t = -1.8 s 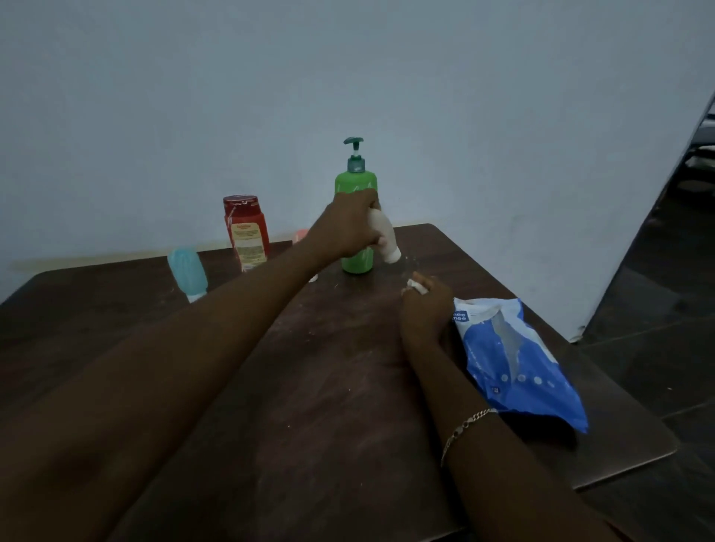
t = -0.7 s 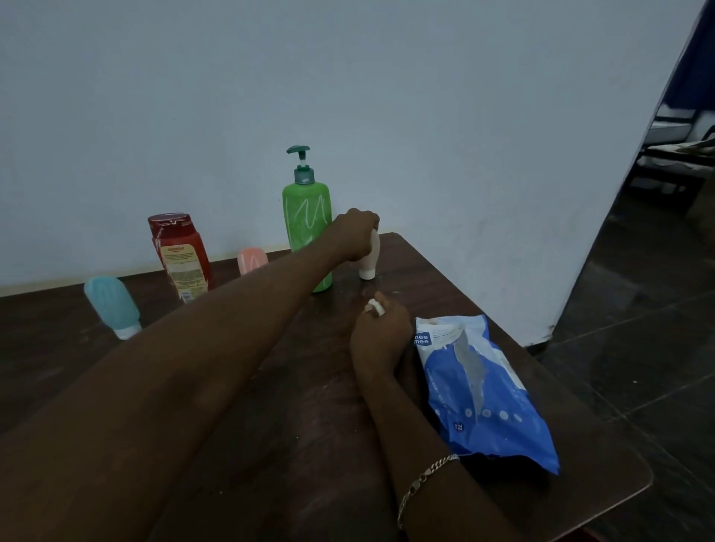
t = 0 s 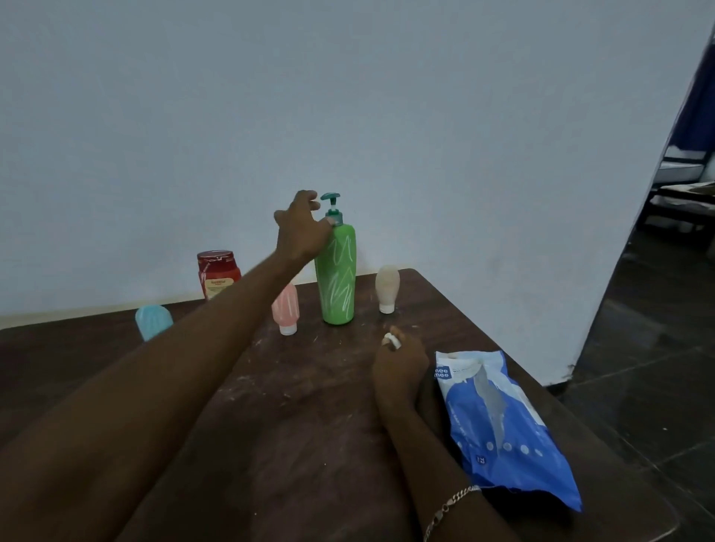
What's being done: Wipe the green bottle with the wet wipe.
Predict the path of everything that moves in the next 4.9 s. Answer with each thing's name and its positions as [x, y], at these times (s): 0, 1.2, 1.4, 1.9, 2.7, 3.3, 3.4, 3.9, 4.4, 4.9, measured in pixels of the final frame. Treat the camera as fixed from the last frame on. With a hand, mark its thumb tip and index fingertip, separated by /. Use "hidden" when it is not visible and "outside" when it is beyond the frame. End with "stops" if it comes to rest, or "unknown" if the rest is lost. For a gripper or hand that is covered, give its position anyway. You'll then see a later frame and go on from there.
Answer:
green pump bottle: [336, 266] [257, 354] [250, 363] [248, 365] [247, 363] [243, 365] [246, 366] [239, 368] [238, 368] [244, 364]
white wet wipe: [391, 340] [350, 347] [339, 346] [337, 352] [329, 350] [305, 363] [317, 352] [261, 376] [251, 383] [217, 391]
left hand: [333, 219]/[316, 199] [213, 351]/[209, 330] [205, 371]/[196, 350] [198, 378]/[194, 356] [200, 378]/[193, 365] [198, 379]/[191, 366] [202, 380]/[195, 368] [201, 383]/[194, 371] stops
right hand: [391, 339]/[396, 328] [341, 350]/[343, 336] [341, 346]/[344, 330] [335, 350]/[336, 341] [322, 356]/[329, 336] [304, 366]/[306, 345] [310, 357]/[317, 334] [264, 381]/[259, 360] [256, 386]/[250, 368] [222, 407]/[215, 383]

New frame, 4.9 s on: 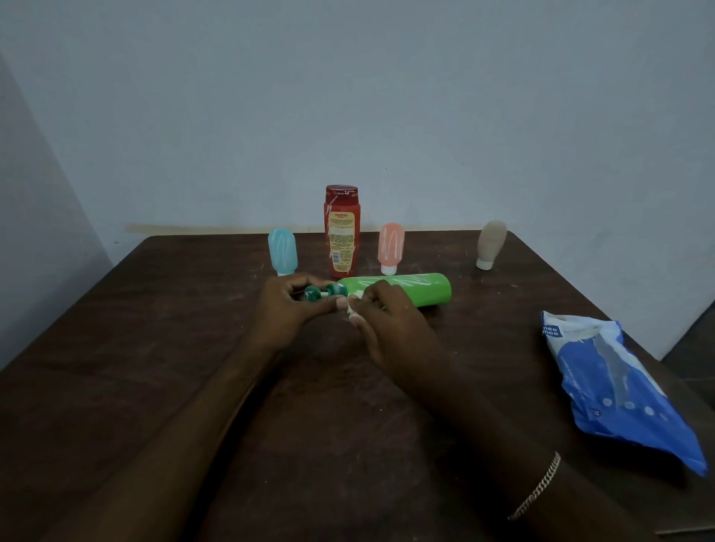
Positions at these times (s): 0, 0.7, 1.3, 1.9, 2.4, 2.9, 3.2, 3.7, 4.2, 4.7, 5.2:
green pump bottle: [380, 286] [380, 285] [383, 284] [383, 287] [372, 297] [378, 290] [373, 300] [379, 299] stops
white wet wipe: [353, 306] [365, 303] [376, 302] [360, 303] [378, 295] [368, 303] [376, 293] [390, 304] [407, 297] [399, 299] [433, 299]
left hand: [342, 300]/[335, 289] [345, 297]/[337, 290] [355, 310]/[343, 277] [359, 324]/[349, 267] [362, 325]/[359, 272] stops
right hand: [357, 320]/[351, 299] [372, 326]/[365, 305] [376, 306]/[374, 286] [366, 310]/[357, 298] [386, 293]/[380, 286] [374, 308]/[368, 300] [386, 299]/[377, 286] [405, 308]/[392, 300] [405, 301]/[409, 283] [408, 308]/[402, 299] [439, 298]/[433, 296]

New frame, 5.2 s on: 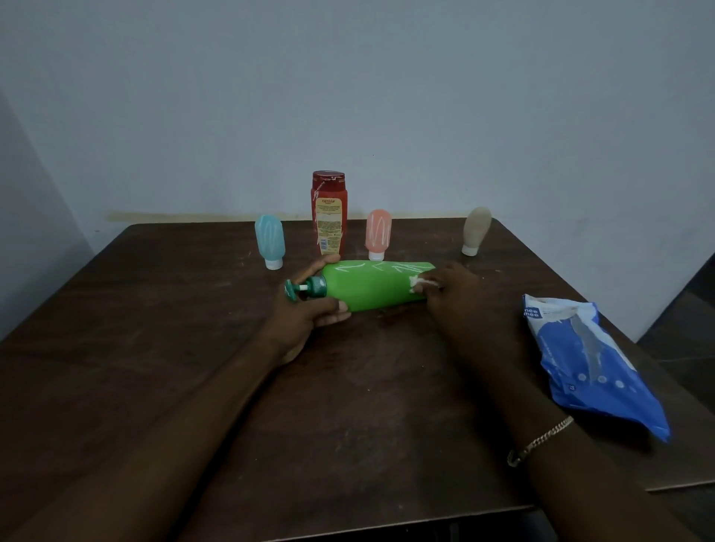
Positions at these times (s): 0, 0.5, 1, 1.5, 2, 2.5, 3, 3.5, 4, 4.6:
green pump bottle: [369, 285] [369, 284] [369, 284] [369, 283] [370, 282] [372, 282] [369, 282] [370, 285] [370, 284] [349, 284]
white wet wipe: [419, 284] [424, 274] [442, 277] [432, 268] [430, 279] [423, 266] [402, 275] [411, 275] [392, 267] [350, 267]
right hand: [424, 283]/[419, 281] [428, 269]/[421, 267] [442, 274]/[440, 272] [436, 265]/[431, 267] [432, 275]/[430, 269] [428, 266]/[422, 258] [404, 274]/[402, 264] [414, 271]/[410, 268] [394, 267]/[391, 268] [356, 268]/[353, 265]

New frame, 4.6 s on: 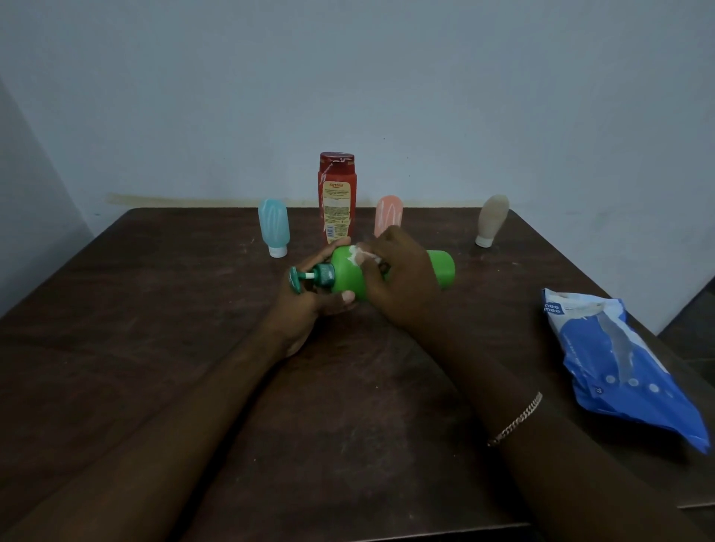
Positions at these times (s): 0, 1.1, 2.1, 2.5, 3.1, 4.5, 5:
green pump bottle: [357, 274] [384, 272] [376, 269] [377, 270] [358, 268] stops
white wet wipe: [360, 256] [347, 254] [411, 247] [449, 251] [433, 260] [409, 262] [393, 258]
left hand: [354, 299]/[351, 249] [352, 297]/[352, 264] [350, 296]/[347, 254] [346, 295]/[347, 254] [328, 263]/[316, 250] [336, 286]/[331, 247] [335, 293]/[330, 249]
right hand: [366, 256]/[362, 254] [355, 261]/[355, 252] [423, 255]/[415, 248] [456, 250]/[451, 245] [437, 259]/[435, 255] [407, 256]/[405, 248] [396, 258]/[392, 245]

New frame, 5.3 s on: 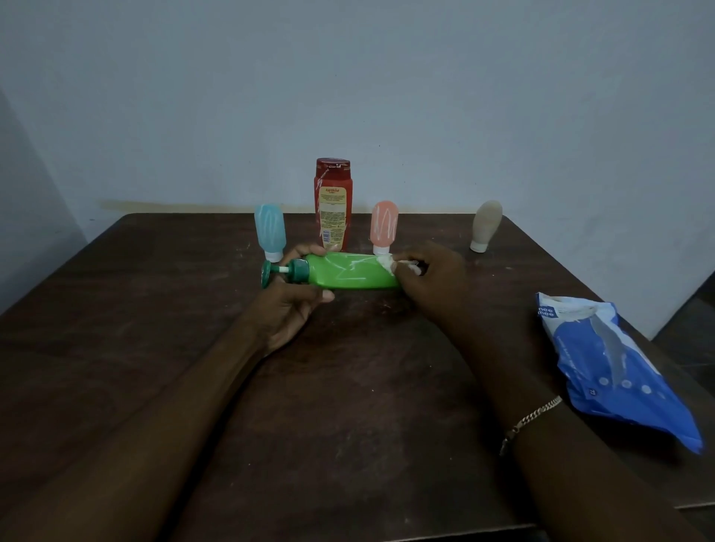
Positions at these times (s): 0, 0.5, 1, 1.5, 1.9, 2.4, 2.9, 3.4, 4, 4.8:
green pump bottle: [355, 270] [346, 274] [345, 270] [361, 281] [356, 277] [340, 265] [352, 275] stops
white wet wipe: [391, 264] [358, 268] [334, 279] [326, 273] [317, 285] [335, 270] [339, 283] [350, 267] [376, 269] [376, 272]
left hand: [332, 299]/[328, 256] [332, 302]/[329, 257] [331, 301]/[333, 254] [333, 297]/[335, 258] [330, 302]/[335, 258] [334, 296]/[333, 248] [334, 301]/[339, 268] [334, 294]/[335, 262] stops
right hand: [397, 263]/[392, 254] [364, 270]/[358, 259] [345, 281]/[334, 268] [325, 279]/[325, 257] [327, 284]/[322, 274] [342, 273]/[336, 262] [344, 283]/[340, 275] [356, 266]/[355, 260] [377, 267]/[378, 264] [379, 272]/[378, 265]

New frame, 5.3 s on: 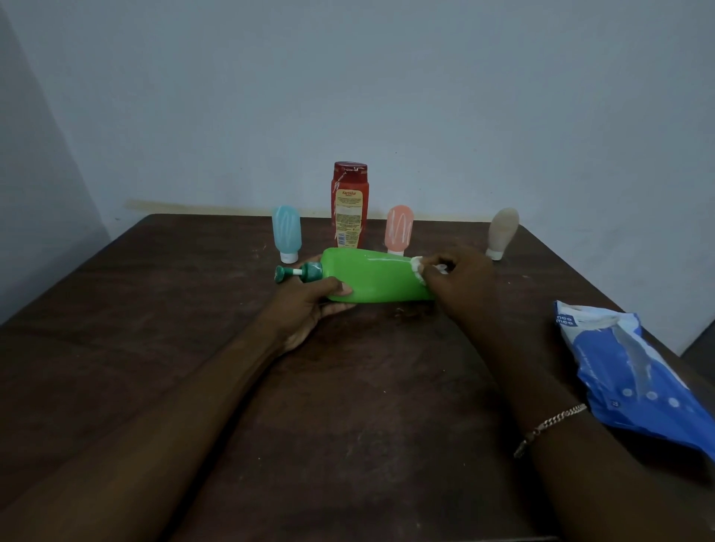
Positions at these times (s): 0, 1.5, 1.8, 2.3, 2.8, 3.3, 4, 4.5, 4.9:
green pump bottle: [369, 276] [368, 276] [366, 277] [369, 276] [369, 278] [366, 278] [360, 274] [369, 271] [404, 274]
white wet wipe: [420, 268] [439, 265] [431, 263] [434, 260] [390, 257] [376, 257] [367, 257] [349, 260] [341, 272]
left hand: [347, 289]/[349, 263] [344, 293]/[347, 261] [339, 299]/[343, 259] [340, 300]/[344, 259] [341, 305]/[350, 262] [349, 306]/[352, 266] [356, 296]/[349, 266] [353, 296]/[347, 268] [344, 302]/[351, 279]
right hand: [423, 263]/[421, 265] [441, 259]/[437, 254] [431, 260]/[427, 251] [436, 256]/[432, 249] [393, 261]/[389, 246] [381, 258]/[375, 243] [375, 268]/[368, 250] [358, 269]/[353, 249] [351, 280]/[344, 266]

